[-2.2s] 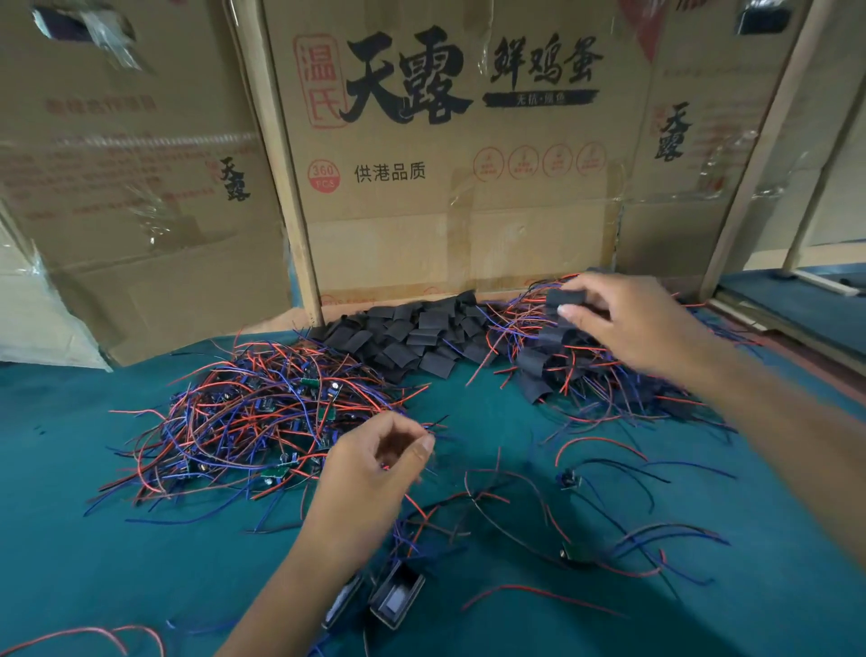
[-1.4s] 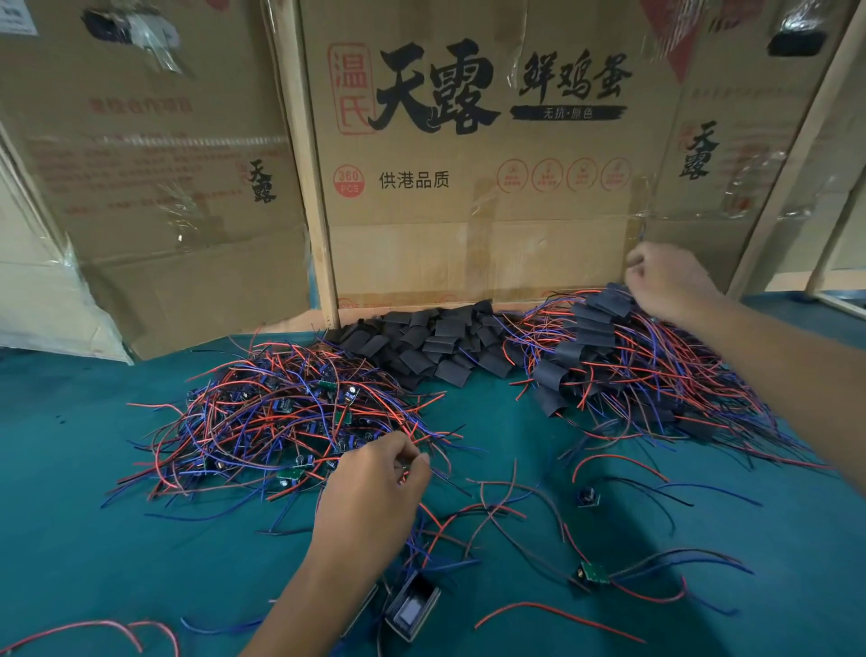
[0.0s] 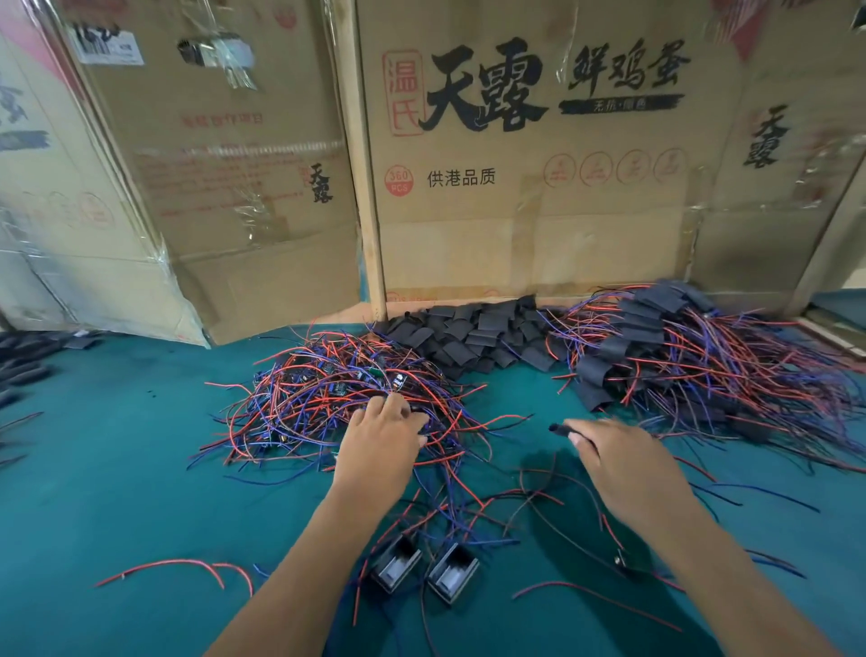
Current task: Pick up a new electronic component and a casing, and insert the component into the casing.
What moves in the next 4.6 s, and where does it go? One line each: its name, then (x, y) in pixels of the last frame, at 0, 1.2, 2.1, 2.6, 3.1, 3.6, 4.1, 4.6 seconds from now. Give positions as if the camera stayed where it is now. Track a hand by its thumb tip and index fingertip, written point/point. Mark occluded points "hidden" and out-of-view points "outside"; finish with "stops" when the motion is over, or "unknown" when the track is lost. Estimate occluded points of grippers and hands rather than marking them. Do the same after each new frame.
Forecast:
black sleeve casing: (564, 431) (562, 461) (569, 425) (569, 418) (542, 431) (573, 415) (573, 412) (557, 416)
small circuit board with wires: hidden (383, 405) (393, 406) (401, 407) (419, 423) (405, 409) stops
left hand: (422, 428)/(424, 407) (375, 410)/(385, 396) (379, 412)/(389, 393) (386, 415)/(400, 396) (408, 428)/(419, 410) (394, 417)/(403, 397) stops
right hand: (573, 428)/(562, 416) (545, 459)/(547, 446) (550, 441)/(561, 414) (552, 434)/(558, 404) (534, 446)/(539, 414) (559, 430)/(568, 408) (556, 422)/(564, 398) (545, 432)/(546, 398)

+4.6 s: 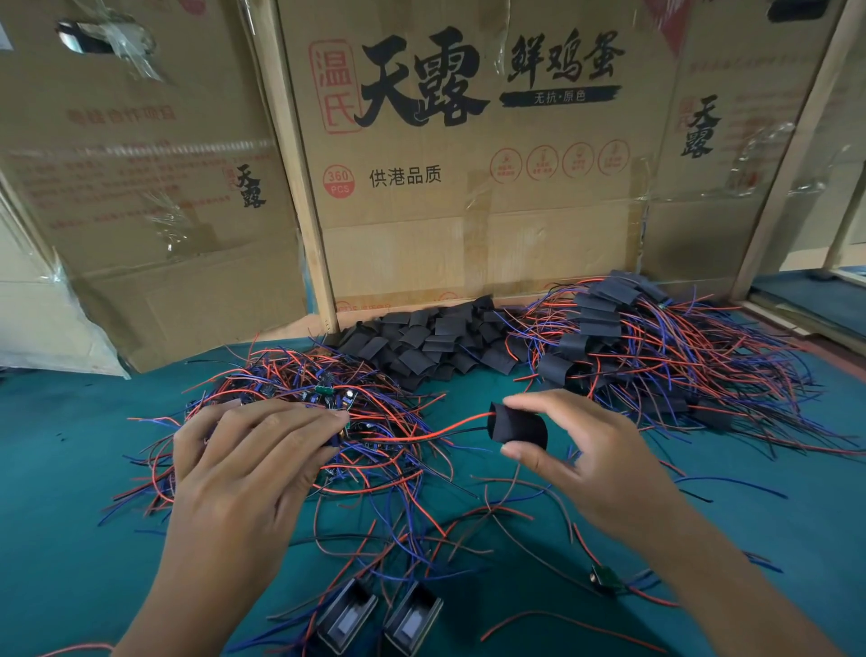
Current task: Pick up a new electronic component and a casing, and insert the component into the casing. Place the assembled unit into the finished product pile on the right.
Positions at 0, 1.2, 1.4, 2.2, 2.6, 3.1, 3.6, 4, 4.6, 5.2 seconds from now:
black sleeve casing: (517, 425) (449, 487) (454, 476) (436, 496) (443, 495) (591, 268) (612, 272) (625, 274) stops
small circuit board with wires: (342, 432) (412, 483) (418, 475) (419, 493) hidden hidden hidden hidden hidden hidden
black sleeve casing: hidden hidden hidden hidden hidden hidden hidden hidden (434, 339) (415, 503)
left hand: (330, 442)/(342, 416) (417, 496)/(422, 458) (409, 496)/(420, 460) (413, 501)/(417, 503) (412, 512)/(434, 517) (368, 466)/(378, 441) (338, 460)/(335, 452) (335, 477)/(333, 464) (313, 461)/(312, 461) (425, 504)/(413, 443)
right hand: (505, 446)/(504, 406) (437, 502)/(434, 462) (445, 493)/(440, 458) (436, 507)/(424, 477) (438, 509)/(428, 479) (579, 269)/(575, 260) (574, 275)/(571, 283) (487, 335)/(495, 332) (437, 342)/(432, 328) (419, 491)/(415, 503)

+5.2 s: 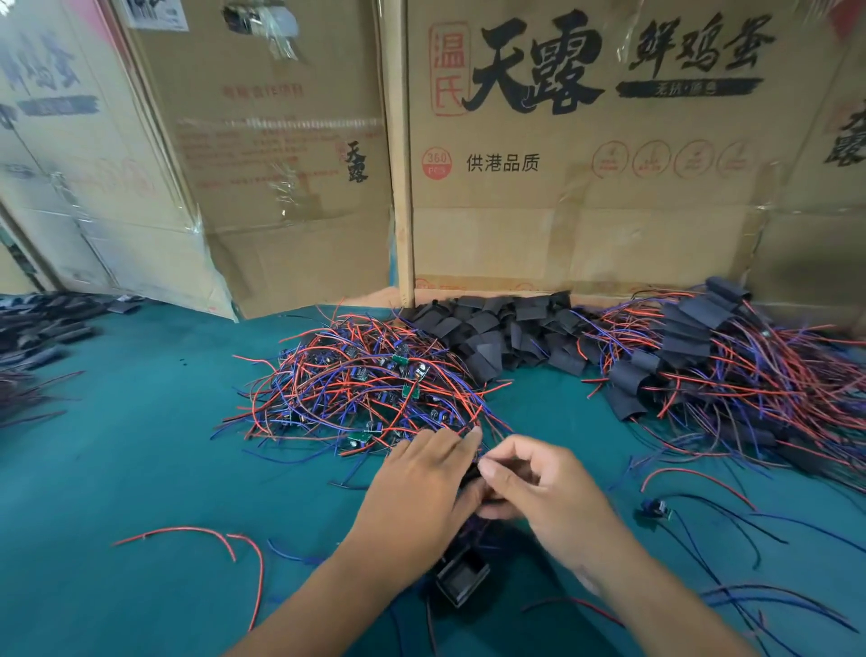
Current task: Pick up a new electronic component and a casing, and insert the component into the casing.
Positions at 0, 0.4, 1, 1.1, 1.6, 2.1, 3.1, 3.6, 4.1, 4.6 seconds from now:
black sleeve casing: (476, 477) (493, 484) (542, 442) (542, 443) (554, 436) (570, 425) (606, 413) (594, 430) (544, 468) (541, 470)
small circuit board with wires: (357, 440) (357, 440) (362, 433) (362, 432) (370, 377) (431, 380) (412, 464) (431, 471) (495, 471) (495, 463)
left hand: (487, 480)/(480, 423) (508, 488)/(498, 405) (357, 440)/(358, 431) (368, 440)/(365, 426) (373, 393)/(369, 376) (422, 369)/(445, 381) (403, 445)/(427, 456) (426, 456)/(448, 465) (495, 454)/(474, 467) (488, 438)/(473, 461)
right hand: (482, 467)/(477, 476) (487, 463)/(494, 481) (534, 428)/(517, 427) (534, 430)/(517, 427) (548, 423)/(530, 422) (556, 420)/(545, 408) (566, 433)/(566, 392) (552, 446)/(547, 406) (507, 486)/(497, 446) (500, 483)/(496, 443)

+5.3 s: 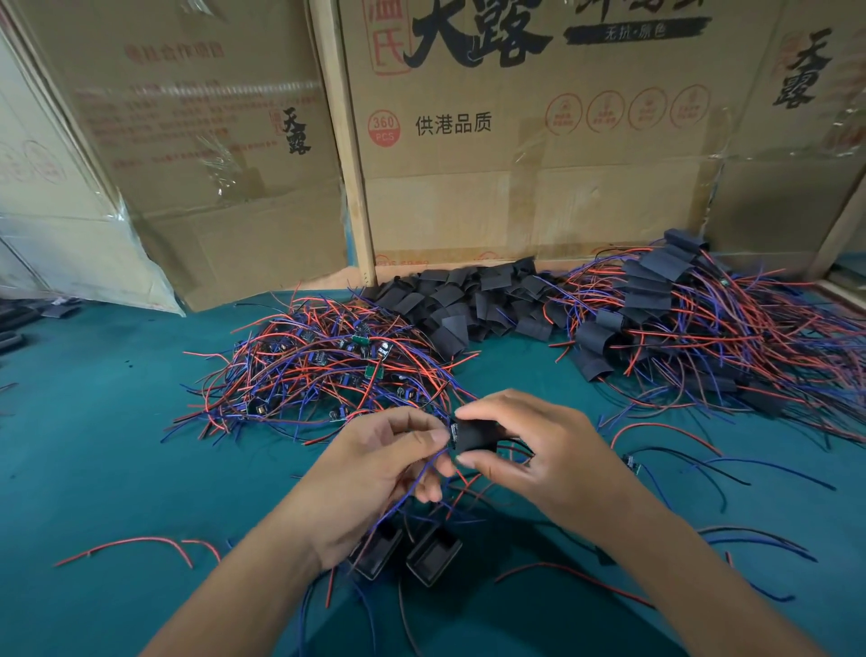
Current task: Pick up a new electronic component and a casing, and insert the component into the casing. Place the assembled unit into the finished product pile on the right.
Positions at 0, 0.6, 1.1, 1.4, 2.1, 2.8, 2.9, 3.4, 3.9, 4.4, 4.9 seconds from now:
black sleeve casing: (475, 435) (470, 427) (653, 213) (675, 239) (676, 248) stops
small circuit board with wires: hidden hidden hidden hidden hidden (432, 295) (425, 307) (389, 369) (343, 363) (330, 358) (384, 377)
black sleeve casing: hidden hidden hidden hidden hidden hidden hidden hidden (479, 309) (468, 319) (464, 343)
left hand: (446, 436)/(450, 442) (448, 429)/(445, 442) (425, 420)/(413, 450) (422, 421)/(404, 447) (414, 433)/(390, 448) (391, 382)/(391, 401) (391, 371)/(402, 375) (412, 383)/(423, 353) (357, 371)/(364, 339) (342, 364)/(358, 337) (395, 396)/(427, 363)
right hand: (466, 454)/(459, 414) (470, 434)/(462, 412) (640, 224)/(650, 210) (679, 239)/(696, 240) (364, 341)/(394, 355) (427, 303)/(435, 302) (419, 314)/(421, 311) (394, 386)/(386, 349) (474, 303)/(478, 313) (474, 300)/(479, 311) (418, 407)/(414, 400)

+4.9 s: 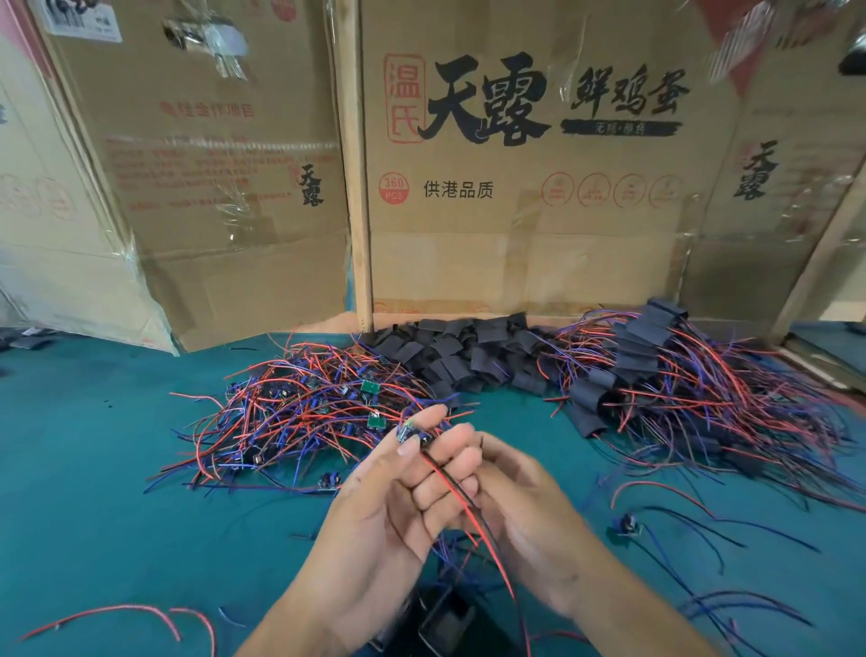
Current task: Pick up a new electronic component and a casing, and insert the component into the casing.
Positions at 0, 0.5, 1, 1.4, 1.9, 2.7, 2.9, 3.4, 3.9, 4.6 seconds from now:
small circuit board with wires: (411, 433) (422, 439) (404, 429) (424, 439) (418, 437) (305, 392) (303, 392) (308, 393) (299, 394) (300, 405)
black sleeve casing: (469, 396) (469, 431) (468, 479) (473, 476) (481, 472) (479, 508) (469, 508) (473, 494) (470, 487) (474, 484)
left hand: (425, 454)/(451, 420) (439, 497)/(460, 428) (421, 455)/(442, 417) (437, 453)/(458, 434) (422, 437)/(447, 420) (317, 394)/(324, 369) (318, 394)/(324, 369) (323, 396)/(328, 371) (310, 397)/(317, 375) (316, 404)/(322, 391)
right hand: (440, 464)/(433, 455) (454, 482)/(418, 470) (449, 480)/(419, 457) (456, 481)/(417, 454) (476, 475)/(446, 464) (447, 530)/(479, 503) (435, 529)/(473, 502) (446, 512)/(479, 486) (444, 503)/(474, 478) (450, 504)/(484, 475)

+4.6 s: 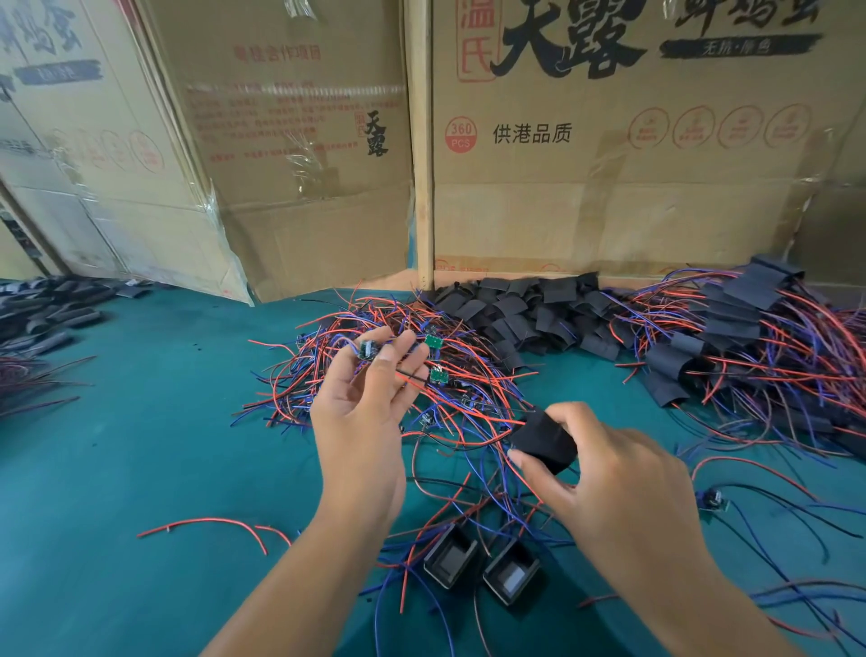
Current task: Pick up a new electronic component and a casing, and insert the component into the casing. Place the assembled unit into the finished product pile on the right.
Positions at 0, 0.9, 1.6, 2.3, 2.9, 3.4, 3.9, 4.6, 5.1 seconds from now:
small circuit board with wires: (371, 351) (396, 345) (485, 400) (520, 415) (519, 423) (517, 420) (518, 420) (518, 416) (524, 414)
black sleeve casing: (544, 442) (544, 438) (548, 427) (543, 433) (540, 433) (534, 432) (537, 430) (546, 416) (544, 418)
left hand: (386, 351)/(392, 338) (409, 347)/(415, 329) (484, 384)/(512, 385) (542, 422)/(508, 435) (512, 415)/(497, 443) (507, 410)/(493, 443) (518, 418)/(511, 436) (511, 403)/(497, 443) (512, 407)/(512, 455)
right hand: (517, 460)/(555, 434) (533, 455)/(549, 425) (527, 443)/(561, 420) (535, 466)/(563, 438) (526, 471)/(565, 446) (512, 467)/(553, 440) (522, 466)/(549, 433) (531, 440)/(542, 394) (555, 440)/(560, 429)

